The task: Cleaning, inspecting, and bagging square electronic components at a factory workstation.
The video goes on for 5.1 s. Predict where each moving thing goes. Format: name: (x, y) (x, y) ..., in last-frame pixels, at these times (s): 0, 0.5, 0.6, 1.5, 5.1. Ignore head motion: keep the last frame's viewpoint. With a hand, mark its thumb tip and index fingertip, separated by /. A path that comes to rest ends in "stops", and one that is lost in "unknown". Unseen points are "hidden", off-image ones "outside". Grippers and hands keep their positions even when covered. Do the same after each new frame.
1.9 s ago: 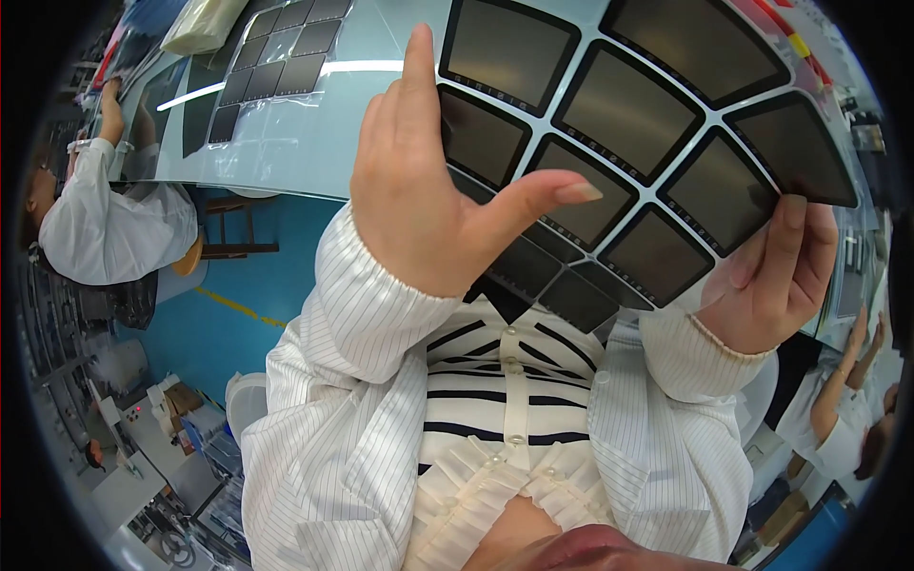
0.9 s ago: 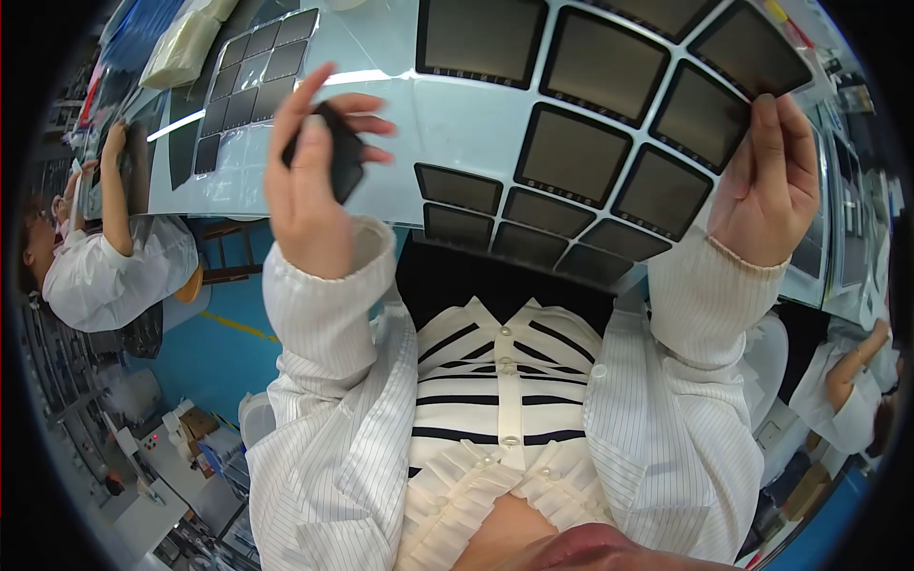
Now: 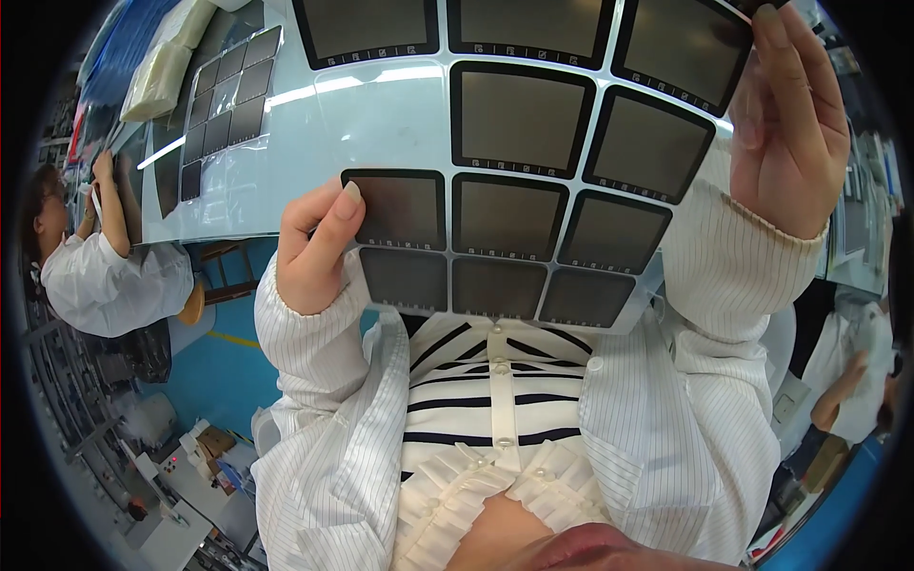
clear sheet with a three-by-five grid of black panels: (520, 121) (514, 122) (516, 121) (574, 30) (517, 51)
left hand: (344, 197)/(375, 217) (332, 201)/(377, 188) (334, 201)/(377, 200) (349, 216)/(377, 227) (310, 209)/(326, 227)

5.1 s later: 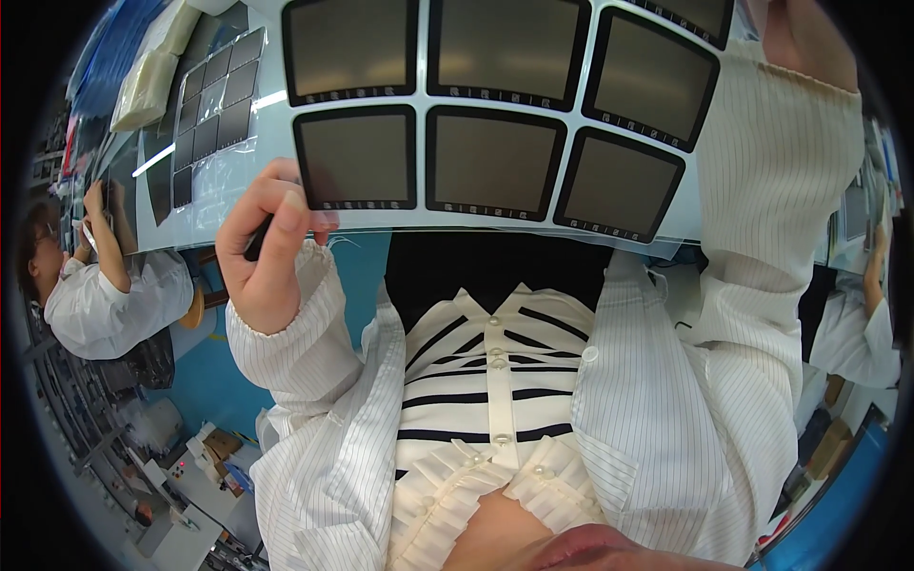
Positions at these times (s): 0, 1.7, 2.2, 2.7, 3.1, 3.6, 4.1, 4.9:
clear sheet with a three-by-five grid of black panels: (507, 36) (539, 88) stops
clear plastic film partly filled with black panels: (211, 114) (211, 114) (210, 137) (187, 177) (216, 177) (244, 153) (279, 163) (292, 150)
black square panel: (181, 187) (181, 187) (180, 199) (153, 219) (129, 217) (192, 135) (277, 4) (438, 81)
black square panel: (184, 150) (184, 150) (180, 162) (149, 190) hidden hidden hidden (228, 159)
left hand: (298, 207)/(316, 224) (180, 256)/(203, 223) (193, 223)/(211, 242) (156, 257)/(173, 246) (163, 243)/(178, 201) (180, 222)/(222, 191) (165, 218)/(210, 205) (197, 242)/(195, 206)

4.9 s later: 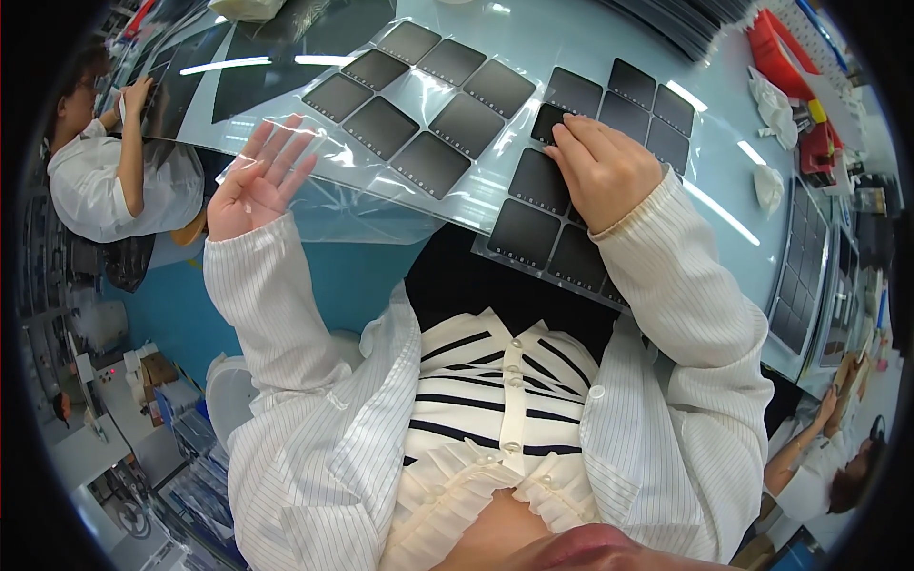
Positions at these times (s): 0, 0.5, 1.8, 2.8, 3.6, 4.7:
clear plastic film partly filled with black panels: (400, 121) (383, 123) (450, 132) (356, 62) (329, 53) (380, 41)
black square panel: (337, 97) (323, 111) outside (575, 54) (570, 53) (612, 69)
left hand: (257, 161)/(266, 125) (269, 139)/(273, 146) (378, 107)/(314, 153) (253, 92)/(235, 94) (252, 92)/(240, 78) (502, 116)/(500, 100)
right hand: (557, 151)/(570, 132) (553, 151)/(563, 134) outside (582, 73)/(592, 64) (577, 72)/(584, 62) (766, 190)/(780, 186)

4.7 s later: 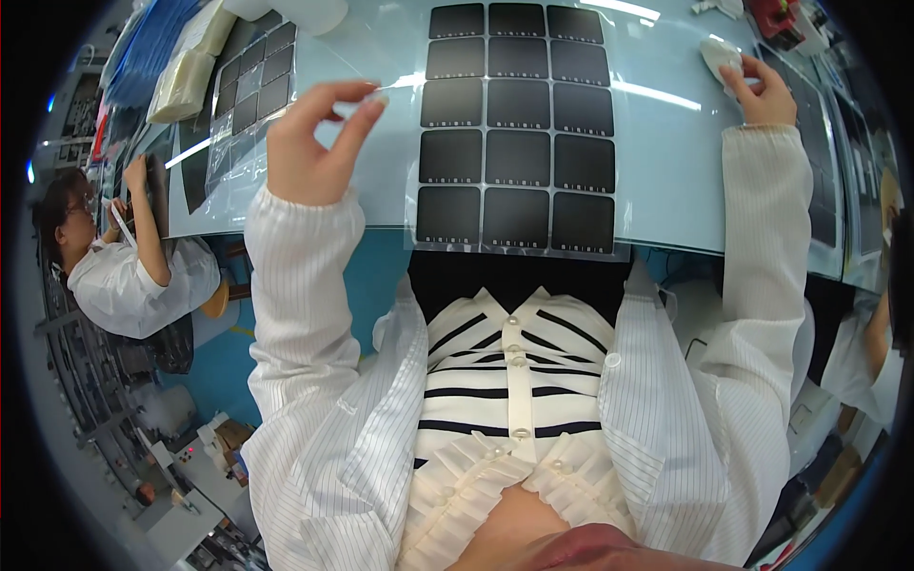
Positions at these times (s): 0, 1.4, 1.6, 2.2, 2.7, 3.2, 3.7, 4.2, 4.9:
clear sheet with a three-by-five grid of black panels: (517, 106) (536, 103) (542, 92) (559, 73) (555, 68) (545, 71) (544, 69) (547, 53) (543, 65)
crumpled white cleaning cloth: (721, 60) (732, 57) (721, 48) (453, 153) (430, 184) (429, 198) (455, 187) (433, 140) (427, 153)
left hand: (374, 116)/(371, 102) (492, 246)/(504, 267) (491, 232)/(503, 254) (502, 228)/(514, 243) (497, 215)/(509, 228) (493, 217)/(501, 232) (501, 211)/(512, 220) (498, 213)/(508, 229) (493, 215)/(503, 229)
right hand: (722, 67)/(739, 57) (728, 63)/(751, 59) (727, 56)/(741, 52) (474, 159)/(435, 138) (456, 154)/(416, 140) (455, 174)/(408, 173) (494, 153)/(441, 157) (458, 141)/(418, 138) (446, 154)/(419, 133)

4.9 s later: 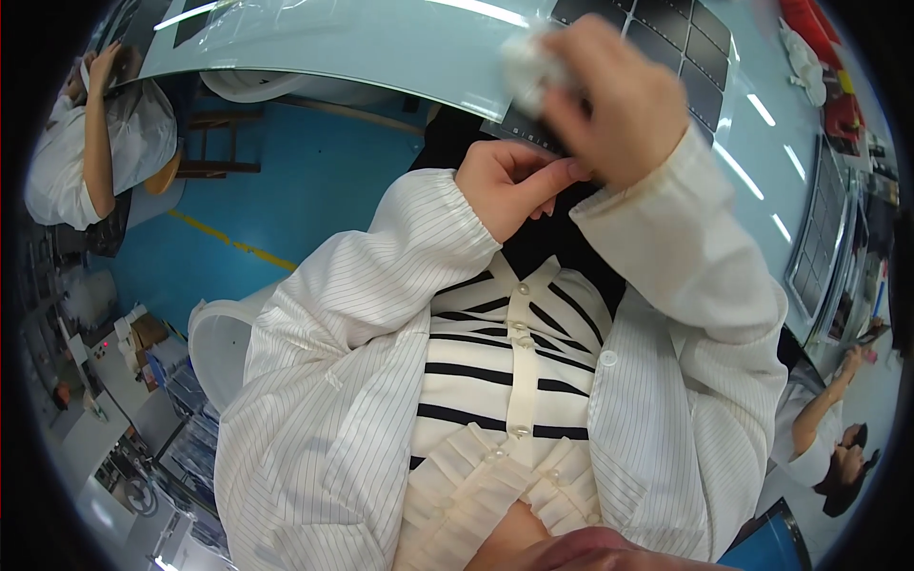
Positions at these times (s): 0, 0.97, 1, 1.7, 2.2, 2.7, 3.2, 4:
clear sheet with a three-by-five grid of black panels: (650, 50) (646, 65) (646, 66) (638, 93) (622, 92) (616, 92) (607, 91) (628, 105)
black square panel: hidden (583, 24) (583, 25) (572, 50) (563, 50) (566, 48) (571, 45) (565, 62)
crumpled white cleaning cloth: (534, 69) (792, 172) (793, 173) (789, 178) (633, 140) (663, 98) (623, 116) (794, 170)
left hand: (576, 169)/(570, 187) (568, 184)/(557, 204) (568, 184)/(556, 204) (544, 219)/(543, 225) (529, 221)/(530, 226) (530, 214)/(532, 229) (535, 207)/(537, 226) (547, 245)/(542, 247)
right hand: (565, 81)/(553, 43) (790, 180)/(807, 171) (790, 181)/(806, 172) (786, 186)/(799, 179) (665, 165)/(682, 123) (637, 113)/(658, 94) (640, 123)/(651, 85) (729, 255)/(717, 245)

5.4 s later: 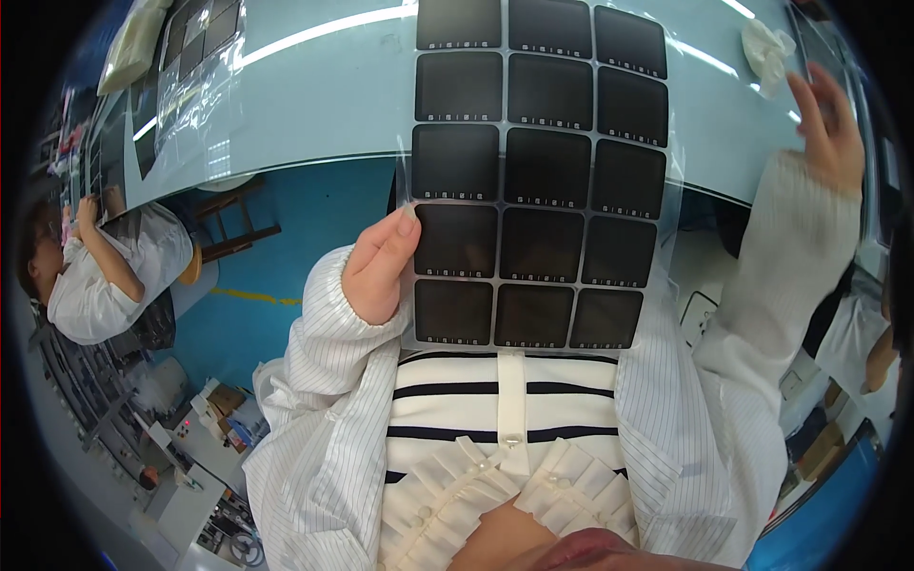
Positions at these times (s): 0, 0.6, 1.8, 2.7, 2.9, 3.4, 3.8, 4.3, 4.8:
clear sheet with a three-by-five grid of black panels: (547, 168) (535, 169) (524, 163) (549, 170) (539, 170) (551, 177) (556, 176) (572, 140) (651, 133)
black square panel: (456, 163) (446, 162) (438, 160) (479, 161) (471, 160) (471, 167) (472, 168) (492, 145) (610, 75)
black square panel: (460, 21) (454, 22) (441, 28) (461, 28) (450, 35) (463, 32) (467, 32) (462, 22) outside
crumpled white cleaning cloth: (767, 54) (615, 91) (591, 111) outside outside (545, 20) (730, 12) stops
left hand: (403, 216)/(457, 208) (400, 211)/(451, 206) (396, 209)/(441, 199) (441, 214)/(471, 188) (437, 213)/(467, 183) (440, 215)/(472, 191) (436, 212)/(471, 195) (466, 199)/(493, 177) (505, 235)/(543, 244)
right hand: (784, 72)/(793, 64) (639, 77)/(648, 44) (594, 90)/(605, 63) (455, 25)/(458, 2) (436, 29)/(445, 2) (532, 21)/outside outside (721, 276)/(695, 238) (752, 265)/(748, 240)

